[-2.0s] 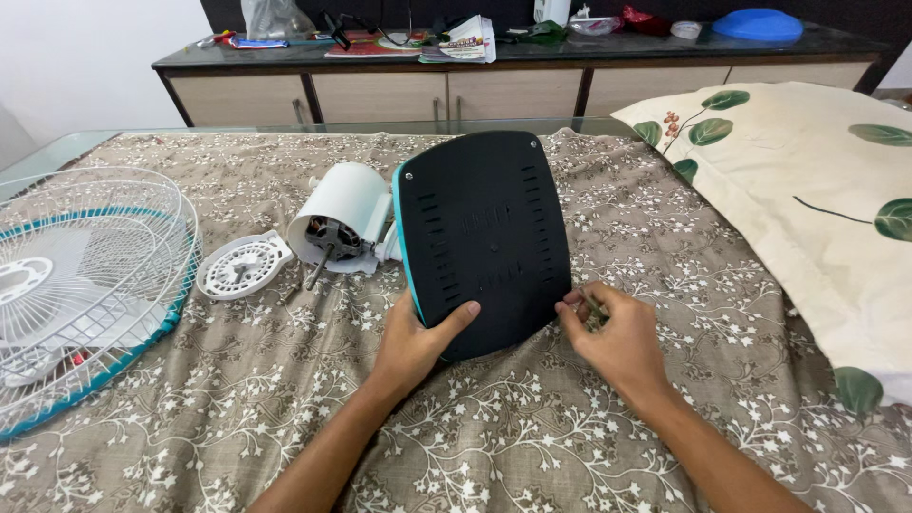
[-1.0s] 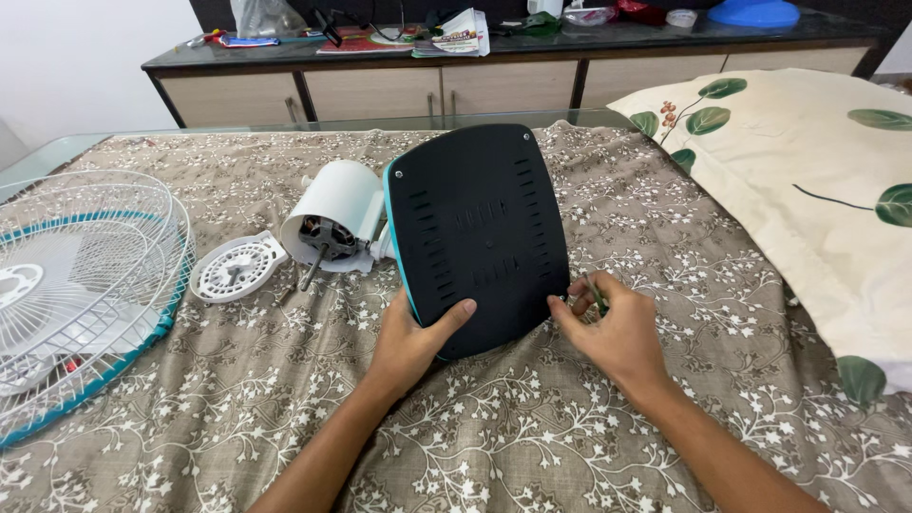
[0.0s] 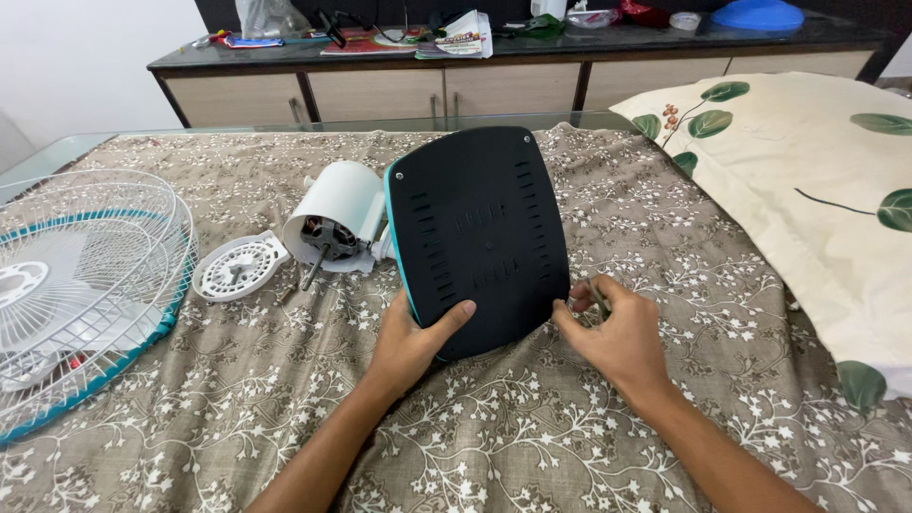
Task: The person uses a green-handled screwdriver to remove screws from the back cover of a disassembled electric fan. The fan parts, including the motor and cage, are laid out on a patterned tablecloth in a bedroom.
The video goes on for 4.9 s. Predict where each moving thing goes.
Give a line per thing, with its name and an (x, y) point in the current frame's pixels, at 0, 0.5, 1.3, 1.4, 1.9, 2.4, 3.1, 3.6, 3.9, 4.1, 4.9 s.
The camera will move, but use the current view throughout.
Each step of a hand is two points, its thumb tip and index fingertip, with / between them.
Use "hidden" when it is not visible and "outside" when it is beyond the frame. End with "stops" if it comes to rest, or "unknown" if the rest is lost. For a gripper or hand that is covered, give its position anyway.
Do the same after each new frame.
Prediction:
fan body with black and teal base: (477, 239) (476, 240) (478, 240) (479, 241) (478, 244) (477, 245) (482, 247) (486, 271) (469, 272) (454, 278) (462, 267)
green-handled screwdriver: (598, 299) (596, 306) (711, 266) (713, 267) (706, 269) (704, 269) (669, 262) (670, 247) (528, 204) (440, 207) (419, 218)
small silver screw: (399, 175) (399, 175) (399, 175) (399, 175) (399, 175) (399, 175) (400, 167) (404, 193) (384, 195) stops
small silver screw: (527, 140) (527, 140) (527, 140) (527, 140) (527, 140) (527, 140) (536, 138) (548, 162) (527, 159) stops
left hand: (471, 309)/(453, 286) (470, 308)/(455, 284) (470, 306)/(454, 286) (471, 306)/(454, 286) (470, 307)/(457, 287) (469, 308)/(454, 285) (464, 307)/(449, 282) (435, 283)/(440, 298) (398, 242)/(369, 199) (399, 223)/(358, 163) (406, 216)/(381, 166)
right hand: (561, 308)/(572, 300) (562, 309)/(562, 297) (677, 279)/(682, 269) (679, 281)/(685, 273) (674, 280)/(683, 279) (692, 274)/(688, 273) (667, 269)/(677, 263) (669, 259)/(672, 239) (535, 219)/(544, 204) (440, 215)/(455, 204) (396, 219)/(411, 206)

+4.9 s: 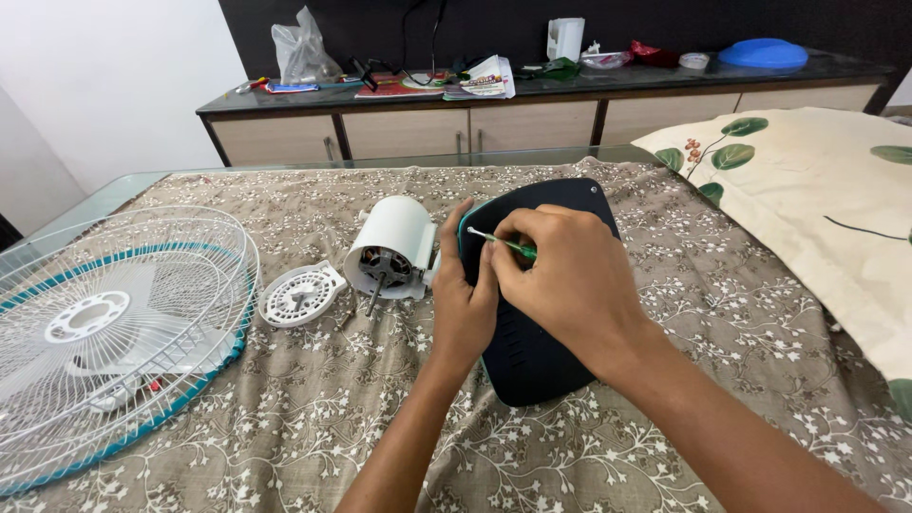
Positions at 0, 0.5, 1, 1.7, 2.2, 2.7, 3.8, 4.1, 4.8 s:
green-handled screwdriver: (513, 247) (512, 247) (511, 243) (505, 243) (494, 233) (488, 231) (501, 233) (483, 231) (512, 226)
right hand: (494, 248)/(503, 236) (501, 248)/(508, 242) (494, 243)/(501, 232) (498, 250)/(499, 236) (511, 244)/(492, 231) (518, 248)/(500, 237) (509, 244)/(492, 230) (526, 244)/(496, 237) (503, 229)/(518, 221)

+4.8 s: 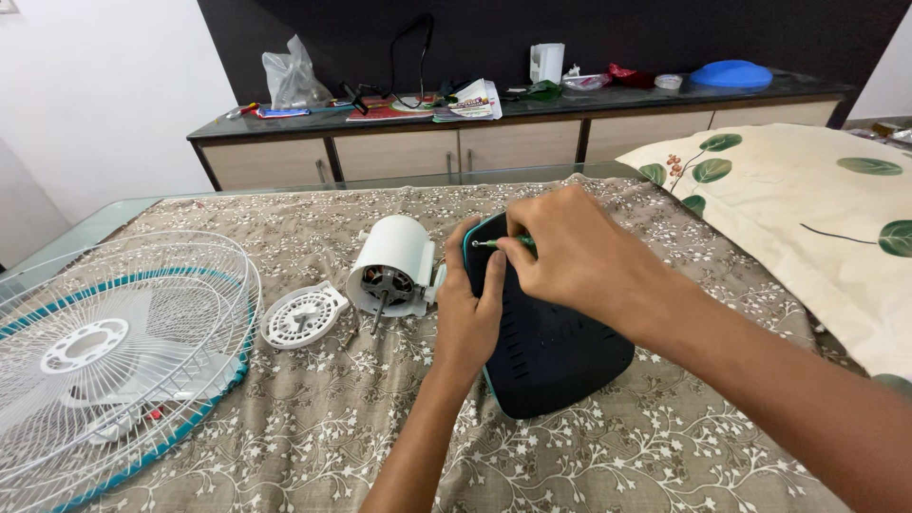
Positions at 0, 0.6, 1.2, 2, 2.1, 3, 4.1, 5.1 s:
green-handled screwdriver: (514, 242) (496, 243) (502, 243) (506, 246) (513, 246) (497, 245) (505, 242) (498, 245)

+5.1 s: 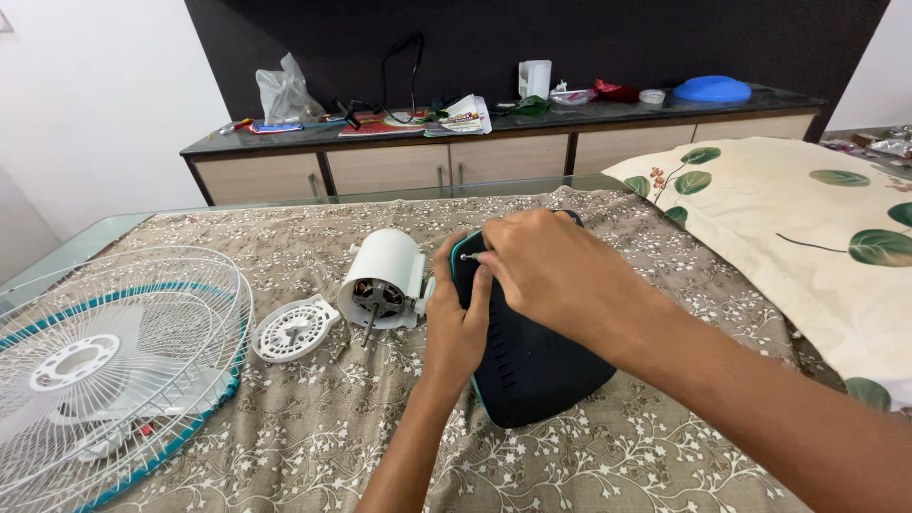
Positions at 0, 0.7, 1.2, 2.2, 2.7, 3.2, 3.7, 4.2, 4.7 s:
left hand: (485, 265)/(460, 230) (483, 264)/(462, 226) (484, 264)/(463, 231) (485, 265)/(464, 231) (486, 265)/(465, 231) (464, 265)/(453, 241) (462, 264)/(450, 252) stops
right hand: (484, 260)/(507, 255) (469, 263)/(488, 237) (484, 263)/(504, 258) (495, 252)/(520, 257) (505, 264)/(494, 253) (494, 253)/(513, 253) (485, 267)/(500, 264) (469, 273)/(485, 240) (488, 280)/(498, 270)

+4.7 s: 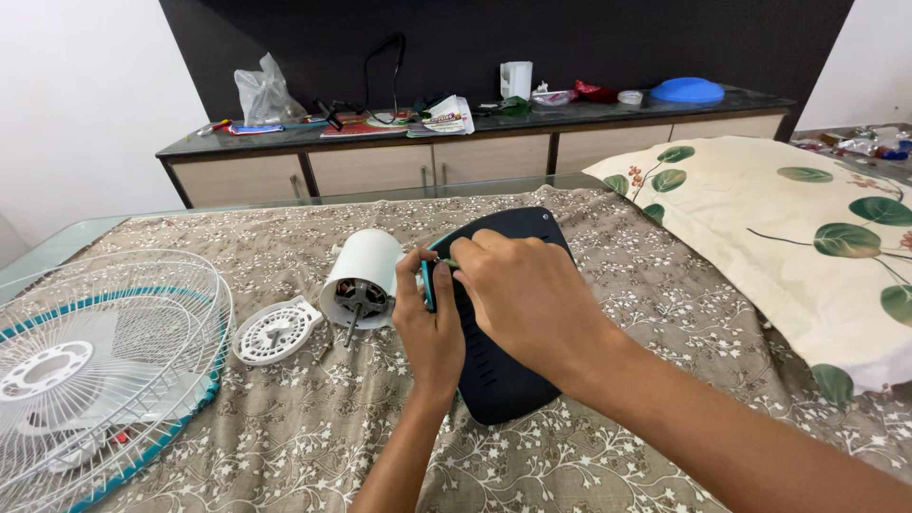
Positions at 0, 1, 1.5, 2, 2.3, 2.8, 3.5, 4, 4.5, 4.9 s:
green-handled screwdriver: (452, 264) (454, 265) (441, 264) (451, 266) (445, 263) (456, 264) (449, 262) (465, 264) (450, 272) (433, 273)
small silver screw: (437, 261) (436, 262) (437, 262) (434, 262) (435, 262) (434, 263) (435, 262) (435, 263) (434, 262) (460, 265)
left hand: (441, 265)/(429, 253) (440, 265)/(429, 254) (440, 265)/(430, 253) (439, 266)/(429, 253) (440, 264)/(428, 250) (440, 264)/(428, 254) (440, 266)/(430, 253) (440, 266)/(428, 255) (437, 271)/(416, 246) (448, 269)/(405, 243)
right hand: (464, 280)/(474, 269) (459, 272)/(488, 279) (486, 286)/(465, 276) (460, 277)/(464, 271) (481, 278)/(460, 266) (460, 273)/(466, 243) (475, 271)/(462, 267) (499, 274)/(492, 269) (432, 275)/(445, 263) (429, 270)/(440, 262)

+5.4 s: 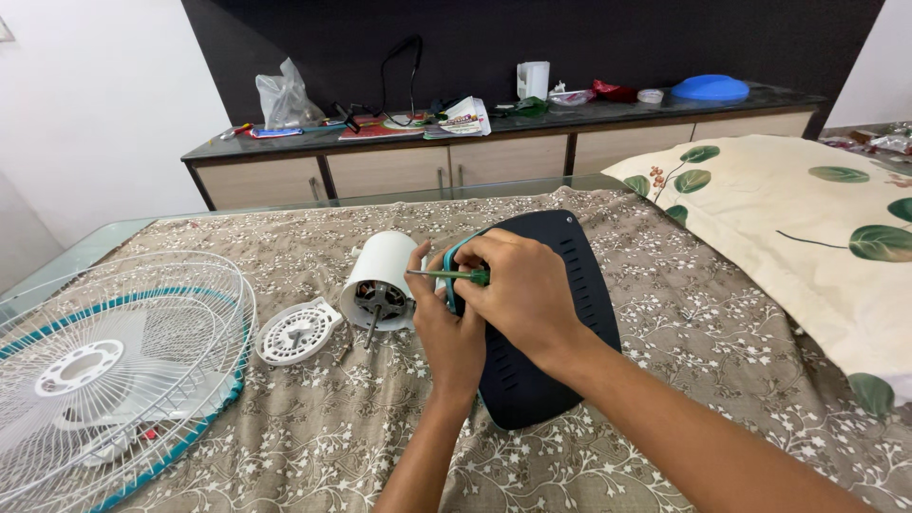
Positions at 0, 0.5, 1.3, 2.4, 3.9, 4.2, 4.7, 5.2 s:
fan body with black and teal base: (533, 318) (531, 319) (540, 319) (551, 323) (544, 319) stops
green-handled screwdriver: (459, 275) (565, 298) (726, 309) (688, 316) (614, 241) (611, 239) (622, 244) (620, 242)
small silver screw: (516, 271) (546, 275) hidden hidden hidden hidden hidden hidden
left hand: (476, 279)/(428, 243) (478, 268)/(430, 242) (476, 273)/(433, 248) (512, 260)/(502, 227) (575, 242)/(559, 212) stops
right hand: (458, 282)/(461, 262) (550, 288)/(556, 273) (703, 318)/(716, 313) (674, 311)/(684, 305) (620, 248)/(620, 238) stops

